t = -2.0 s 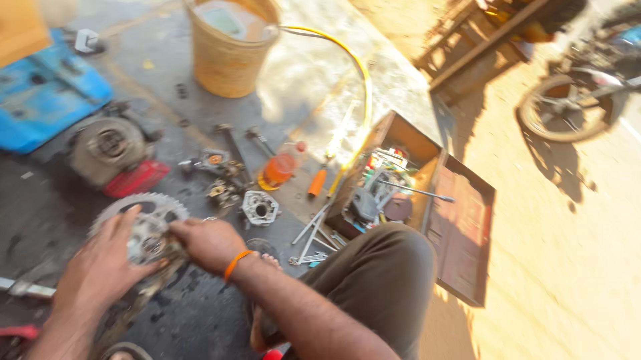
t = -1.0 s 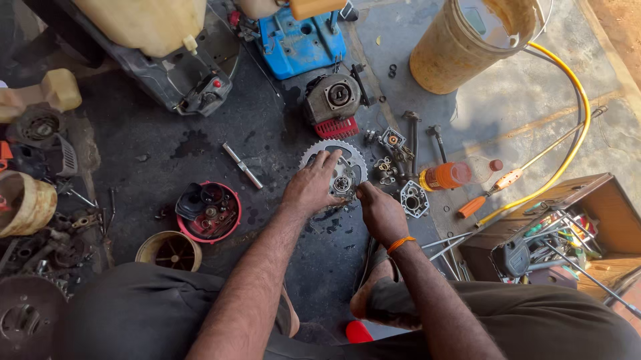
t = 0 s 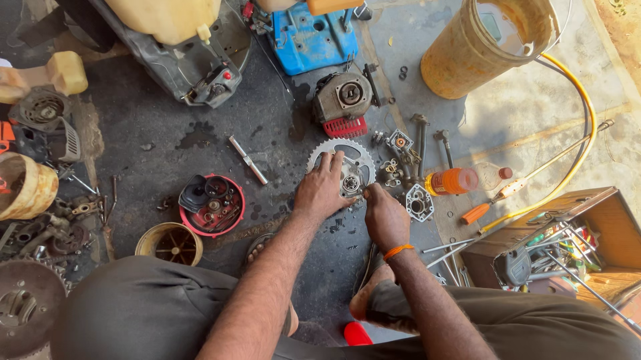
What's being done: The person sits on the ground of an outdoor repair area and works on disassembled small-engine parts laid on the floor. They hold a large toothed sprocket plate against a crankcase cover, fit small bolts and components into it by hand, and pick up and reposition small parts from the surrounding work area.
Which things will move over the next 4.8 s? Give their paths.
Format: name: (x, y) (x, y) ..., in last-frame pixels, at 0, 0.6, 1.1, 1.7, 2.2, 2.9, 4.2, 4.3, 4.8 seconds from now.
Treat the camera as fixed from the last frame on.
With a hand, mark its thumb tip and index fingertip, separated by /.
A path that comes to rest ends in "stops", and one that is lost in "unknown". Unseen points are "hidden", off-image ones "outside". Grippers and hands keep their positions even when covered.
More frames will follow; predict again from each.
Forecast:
right hand: (368, 194)/(369, 195) (366, 192)/(370, 194) (369, 188)/(373, 191) (367, 189)/(370, 194) (369, 188)/(373, 192) (366, 192)/(371, 194) (364, 193)/(367, 197) (366, 191)/(371, 193) (370, 182)/(373, 182)

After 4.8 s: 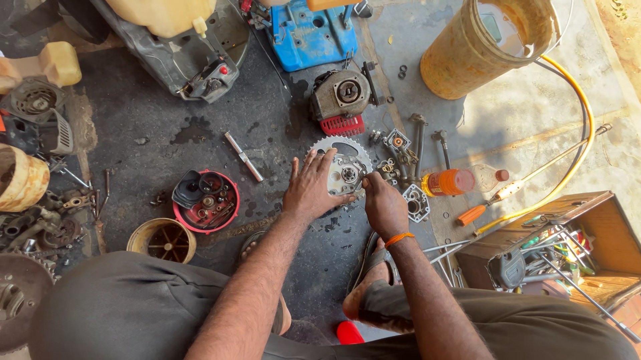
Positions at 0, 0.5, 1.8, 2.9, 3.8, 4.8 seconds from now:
left hand: (354, 201)/(330, 148) (355, 198)/(330, 151) (357, 171)/(332, 144) (353, 199)/(342, 149) stops
right hand: (365, 182)/(368, 182) (360, 191)/(364, 193) (377, 160)/(376, 162) (363, 187)/(371, 191) (364, 183)/(371, 188) (368, 183)/(372, 186)

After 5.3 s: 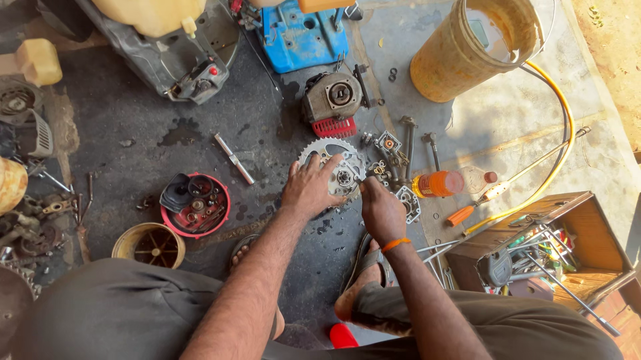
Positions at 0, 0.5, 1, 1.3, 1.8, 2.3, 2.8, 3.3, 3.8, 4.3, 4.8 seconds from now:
left hand: (345, 204)/(338, 153) (362, 196)/(313, 155) (362, 197)/(320, 148) (349, 207)/(341, 147) (343, 209)/(344, 151) (350, 206)/(342, 149) stops

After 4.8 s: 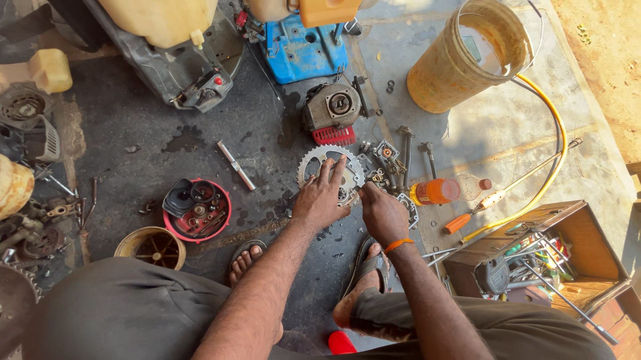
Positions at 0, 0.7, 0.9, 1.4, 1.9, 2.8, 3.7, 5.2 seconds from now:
left hand: (349, 210)/(341, 154) (350, 210)/(340, 153) (349, 209)/(337, 154) (345, 230)/(332, 162) (350, 225)/(323, 165) (350, 222)/(335, 167) (355, 214)/(331, 166) (358, 213)/(330, 169)

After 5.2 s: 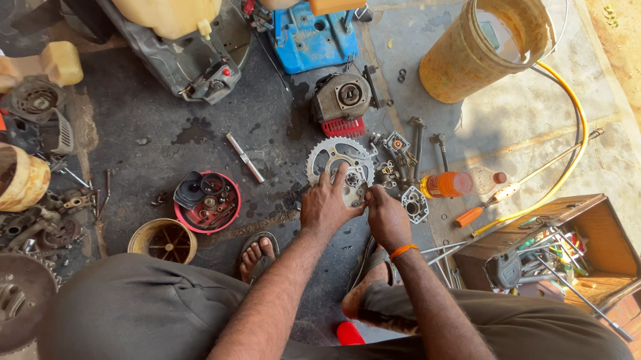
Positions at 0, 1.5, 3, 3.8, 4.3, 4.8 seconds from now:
thin dark metal scraper blade: (382, 235) hidden (381, 242) (380, 241) (377, 245) (378, 254)
right hand: (368, 196)/(369, 195) (366, 196)/(370, 200) (363, 204)/(366, 204) (357, 199)/(364, 201) (358, 210)/(365, 207) (354, 225)/(364, 231)

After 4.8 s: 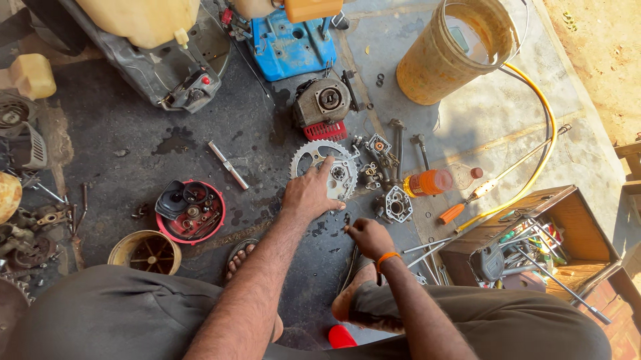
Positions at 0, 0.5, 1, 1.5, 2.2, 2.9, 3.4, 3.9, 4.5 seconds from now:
thin dark metal scraper blade: (367, 252) (376, 215) (372, 202) (370, 220) (368, 221) (368, 228) (369, 225) (367, 227) (370, 215)
right hand: (341, 225)/(352, 231) (364, 189)/(361, 195) (359, 181)/(363, 183) (356, 187)/(361, 190) (354, 188)/(358, 192) (356, 188)/(362, 192) (357, 186)/(362, 188) (354, 190)/(360, 193) (358, 184)/(362, 185)

